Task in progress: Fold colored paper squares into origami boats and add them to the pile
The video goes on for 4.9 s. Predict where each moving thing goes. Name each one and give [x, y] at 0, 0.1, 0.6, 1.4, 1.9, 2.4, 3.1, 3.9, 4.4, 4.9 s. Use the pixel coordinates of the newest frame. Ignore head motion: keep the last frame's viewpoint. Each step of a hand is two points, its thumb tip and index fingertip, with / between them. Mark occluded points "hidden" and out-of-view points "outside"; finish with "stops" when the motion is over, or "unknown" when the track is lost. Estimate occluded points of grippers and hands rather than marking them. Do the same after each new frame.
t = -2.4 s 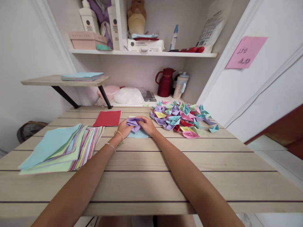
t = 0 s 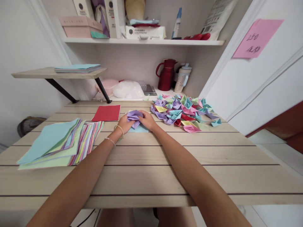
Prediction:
left hand: [136, 119]/[136, 116] [136, 119]/[136, 116] [136, 120]/[136, 116] [137, 120]/[136, 116] [135, 120]/[136, 116] [136, 120]/[136, 116] [138, 117]/[135, 112] [135, 115]/[133, 112] [132, 111]/[132, 114] [133, 112]/[133, 113]
right hand: [137, 118]/[134, 114] [137, 117]/[134, 114] [137, 117]/[134, 114] [137, 117]/[135, 114] [137, 117]/[135, 114] [137, 117]/[135, 114] [140, 113]/[139, 112] [142, 111]/[140, 111] [140, 112]/[140, 111] [139, 112]/[140, 113]

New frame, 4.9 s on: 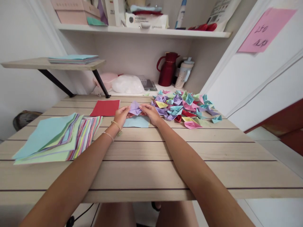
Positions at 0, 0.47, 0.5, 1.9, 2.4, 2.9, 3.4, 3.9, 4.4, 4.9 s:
left hand: [132, 107]/[133, 109] [134, 108]/[133, 108] [134, 108]/[132, 108] [130, 111]/[131, 108] [135, 111]/[132, 109] [135, 109]/[134, 111] [133, 108]/[132, 110] [136, 113]/[135, 112] stops
right hand: [139, 107]/[139, 108] [140, 106]/[141, 108] [140, 107]/[141, 108] [136, 114]/[136, 109] [136, 112]/[137, 107] [138, 108]/[138, 111] [139, 106]/[140, 109] [135, 111]/[136, 110] stops

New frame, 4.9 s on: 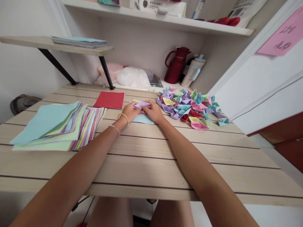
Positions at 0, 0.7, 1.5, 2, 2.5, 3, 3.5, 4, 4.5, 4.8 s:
left hand: [141, 109]/[141, 107] [142, 103]/[141, 104] [142, 103]/[139, 103] [142, 103]/[139, 102] [143, 105]/[138, 102] [143, 106]/[139, 102] [144, 107]/[139, 103] [143, 108]/[140, 105] stops
right hand: [142, 107]/[142, 104] [145, 102]/[145, 103] [143, 104]/[142, 105] stops

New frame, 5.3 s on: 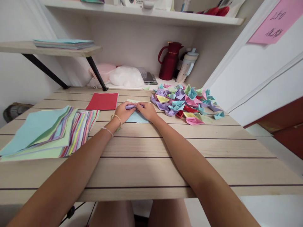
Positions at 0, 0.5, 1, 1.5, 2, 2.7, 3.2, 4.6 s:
left hand: [135, 109]/[134, 106] [136, 109]/[135, 106] [136, 109]/[135, 106] [136, 109]/[135, 106] [136, 109]/[135, 106] [136, 108]/[134, 106] [133, 100]/[131, 107] [135, 104]/[134, 102]

